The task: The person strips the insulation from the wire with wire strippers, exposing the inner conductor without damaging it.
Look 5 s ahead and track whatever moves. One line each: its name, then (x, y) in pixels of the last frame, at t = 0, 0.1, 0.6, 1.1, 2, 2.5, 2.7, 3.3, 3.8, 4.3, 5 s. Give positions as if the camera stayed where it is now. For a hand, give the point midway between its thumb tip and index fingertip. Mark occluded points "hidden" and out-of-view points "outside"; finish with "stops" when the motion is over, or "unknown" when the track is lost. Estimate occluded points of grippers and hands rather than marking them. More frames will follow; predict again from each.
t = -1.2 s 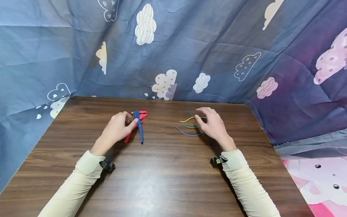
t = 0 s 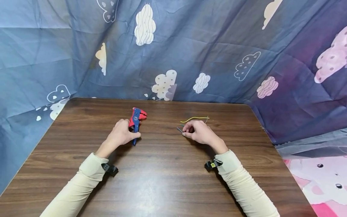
red and blue wire stripper: (136, 121) (135, 120) (135, 120) (132, 114) (147, 115) (154, 122) stops
blue wire: (181, 131) (180, 131) (180, 132) (181, 129) (176, 116) (171, 113) stops
left hand: (141, 132) (140, 130) (140, 129) (141, 123) (154, 114) (161, 124) (162, 126) stops
right hand: (189, 134) (189, 134) (190, 134) (189, 131) (185, 116) (179, 113) stops

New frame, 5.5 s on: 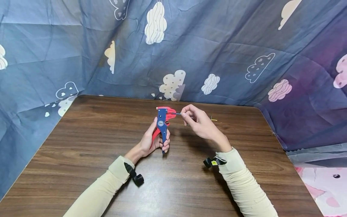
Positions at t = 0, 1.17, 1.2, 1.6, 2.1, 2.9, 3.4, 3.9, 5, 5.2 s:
red and blue wire stripper: (161, 125) (161, 125) (161, 125) (160, 124) (161, 123) (161, 124) (161, 123) (159, 118) (153, 111) (152, 112)
blue wire: (179, 114) (179, 114) (179, 114) (179, 115) (178, 114) (179, 113) (179, 113) (178, 113) (181, 129) (186, 133)
left hand: (167, 128) (166, 128) (166, 128) (164, 128) (166, 128) (165, 128) (166, 126) (168, 120) (162, 112) (162, 113)
right hand: (187, 115) (187, 116) (187, 116) (187, 116) (186, 116) (187, 115) (188, 114) (186, 114) (188, 131) (194, 135)

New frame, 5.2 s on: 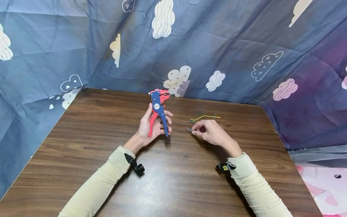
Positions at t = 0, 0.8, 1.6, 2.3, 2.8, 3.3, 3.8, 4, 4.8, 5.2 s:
red and blue wire stripper: (157, 108) (161, 113) (160, 113) (159, 113) (160, 113) (162, 115) (165, 118) stops
blue wire: (190, 130) (201, 135) stops
green wire: (192, 122) (190, 121) (191, 123) (194, 114) (190, 107) (187, 106) (185, 108) (184, 108) stops
left hand: (167, 109) (171, 114) (171, 112) (171, 112) (170, 114) (170, 117) (173, 121) stops
right hand: (198, 132) (199, 123) (200, 123) (202, 116) (198, 107) (195, 107) (194, 108) (192, 109) (190, 110) (189, 111)

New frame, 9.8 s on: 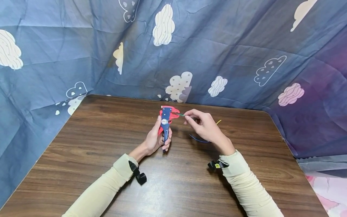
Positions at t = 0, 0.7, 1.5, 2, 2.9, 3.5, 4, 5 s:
green wire: (183, 115) (185, 115) (192, 128) (197, 128) stops
yellow wire: (219, 122) (219, 122) (219, 122) (219, 122) (211, 136) (211, 126) (204, 112) (193, 114)
right hand: (190, 118) (192, 117) (199, 128) (204, 126) (218, 135) (218, 127) (210, 113) (194, 115)

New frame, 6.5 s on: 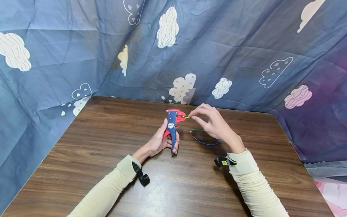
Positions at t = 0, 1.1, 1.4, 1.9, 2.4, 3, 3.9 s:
yellow wire: (189, 117) (197, 116) stops

